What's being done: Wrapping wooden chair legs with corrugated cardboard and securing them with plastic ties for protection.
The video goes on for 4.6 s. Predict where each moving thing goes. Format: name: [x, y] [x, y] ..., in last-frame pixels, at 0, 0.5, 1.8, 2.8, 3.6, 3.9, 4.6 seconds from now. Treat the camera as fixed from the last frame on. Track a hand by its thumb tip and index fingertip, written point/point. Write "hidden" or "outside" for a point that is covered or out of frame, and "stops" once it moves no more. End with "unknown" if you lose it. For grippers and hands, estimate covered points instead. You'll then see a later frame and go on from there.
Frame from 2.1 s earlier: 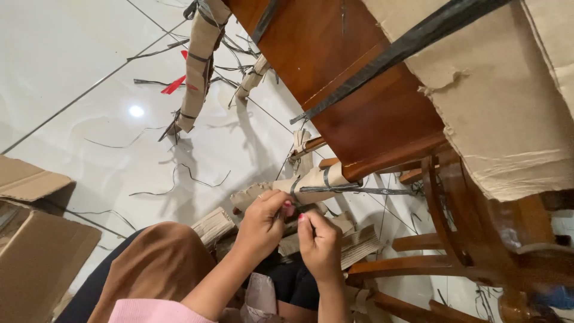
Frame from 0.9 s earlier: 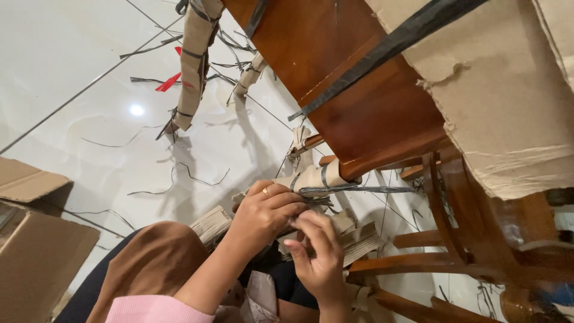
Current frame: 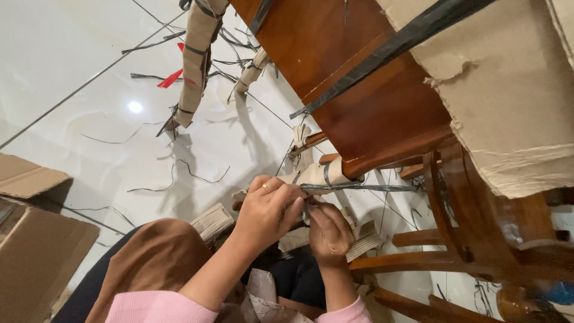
dark grey plastic tie: hidden hidden hidden hidden [280, 231] [280, 231] [249, 238]
left hand: [299, 198]/[300, 194] [290, 194]/[295, 189] [300, 209]/[289, 185] [293, 205]/[271, 191] [274, 186]/[260, 176] [259, 226]/[249, 214] [248, 241]/[239, 235]
right hand: [310, 208]/[309, 208] [317, 200]/[311, 196] [308, 211]/[307, 203] [298, 206]/[300, 205] [307, 212]/[317, 200] [299, 249]/[300, 244] [270, 242]/[272, 240]

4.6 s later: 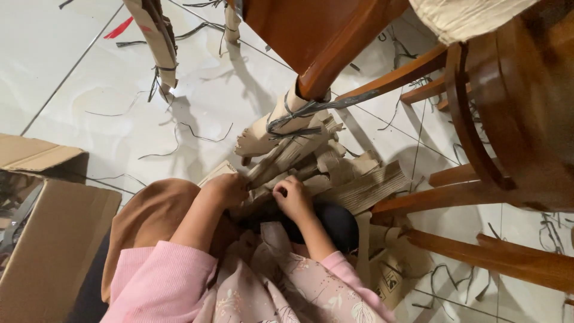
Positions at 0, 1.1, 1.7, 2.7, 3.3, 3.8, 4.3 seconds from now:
dark grey plastic tie: [252, 194] [267, 142] [258, 134] [252, 116] [241, 119] [253, 132] [256, 130]
left hand: [249, 196]/[242, 192] [259, 136]/[249, 137] [242, 126]/[246, 120] [258, 121]/[257, 120] [238, 116]/[248, 114] [241, 154]/[242, 156] [259, 154]/[261, 154]
right hand: [274, 195]/[276, 193] [278, 144]/[277, 139] [265, 142]/[260, 141] [253, 132]/[258, 115] [250, 135]/[258, 122] [253, 138]/[265, 128] [277, 148]/[279, 146]

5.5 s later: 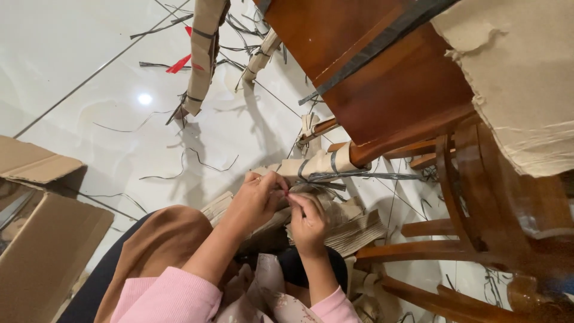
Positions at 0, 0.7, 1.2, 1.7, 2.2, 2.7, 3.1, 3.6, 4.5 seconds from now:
left hand: [284, 194]/[283, 188] [280, 176]/[275, 167] [276, 186]/[278, 189] [264, 182]/[277, 186] [283, 196]/[282, 184] [286, 197]/[291, 188] [279, 197]/[284, 188] stops
right hand: [292, 195]/[287, 193] [282, 194]/[280, 193] [288, 198]/[284, 198] [299, 196]/[297, 194] [291, 196]/[287, 196] [289, 196]/[288, 194] [283, 202]/[278, 195] [286, 201]/[278, 196] [281, 190]/[286, 196]

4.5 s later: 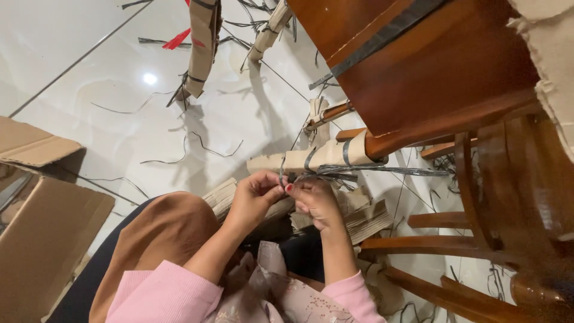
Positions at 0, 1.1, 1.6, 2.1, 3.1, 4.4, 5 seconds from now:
dark grey plastic tie: [282, 178] [279, 173] [289, 165] [293, 176] [297, 172] stops
left hand: [286, 189]/[287, 182] [267, 159]/[265, 164] [279, 166]/[267, 174] [286, 178]/[288, 173] [291, 165]/[294, 165] [291, 189]/[295, 170] [291, 184]/[295, 169]
right hand: [286, 182]/[291, 189] [281, 194]/[277, 205] [314, 171]/[309, 172] [307, 185]/[299, 196] [312, 182]/[302, 193] [296, 183]/[299, 176] [303, 177]/[303, 174]

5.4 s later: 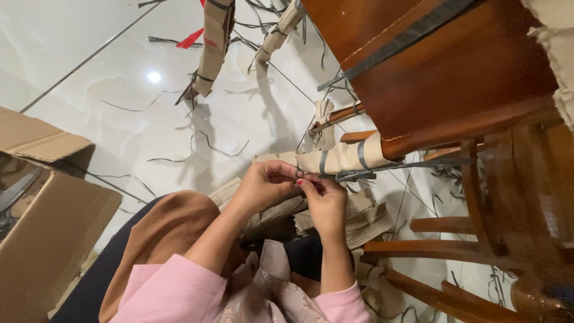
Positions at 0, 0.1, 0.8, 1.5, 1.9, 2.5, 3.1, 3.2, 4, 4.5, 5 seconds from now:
dark grey plastic tie: hidden hidden hidden hidden hidden hidden hidden [260, 212] [283, 195] [280, 202] [252, 177]
left hand: [294, 188]/[298, 175] [296, 181]/[297, 175] [295, 179]/[295, 178] [292, 176]/[296, 175] [295, 173]/[290, 171] [284, 163]/[282, 153] [251, 205]/[256, 199] [249, 206]/[254, 201] [276, 205]/[274, 207] [257, 181]/[253, 184] [246, 179]/[242, 169]
right hand: [300, 182]/[305, 179] [303, 182]/[307, 178] [304, 177]/[307, 174] [307, 176]/[310, 177] [303, 179]/[305, 180] [321, 195]/[325, 186] [278, 225]/[277, 221] [265, 220]/[270, 224] [283, 207]/[287, 191] [305, 228]/[304, 224] [356, 219]/[356, 216]

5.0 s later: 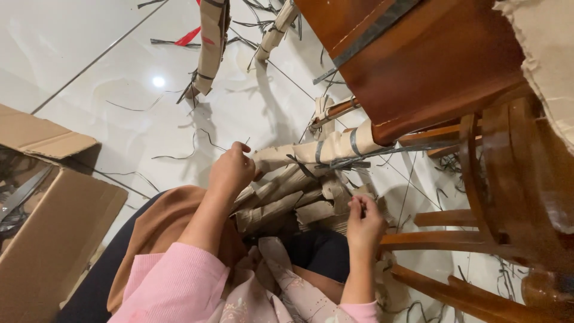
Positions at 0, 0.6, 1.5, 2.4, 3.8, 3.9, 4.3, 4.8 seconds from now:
dark grey plastic tie: [254, 162] [249, 144] [259, 160] [269, 162] [276, 166] stops
left hand: [247, 163]/[244, 155] [264, 142]/[267, 150] [265, 157]/[261, 160] [269, 181]/[267, 184] [276, 167]/[272, 167] [277, 166]/[274, 167] [278, 165]/[274, 166] [278, 170]/[274, 167]
right hand: [355, 200]/[354, 196] [284, 164]/[279, 156] [276, 189]/[281, 179] [266, 172]/[277, 167] [288, 177]/[284, 179] [281, 179]/[277, 182] [263, 193]/[264, 198] [284, 174]/[277, 178]

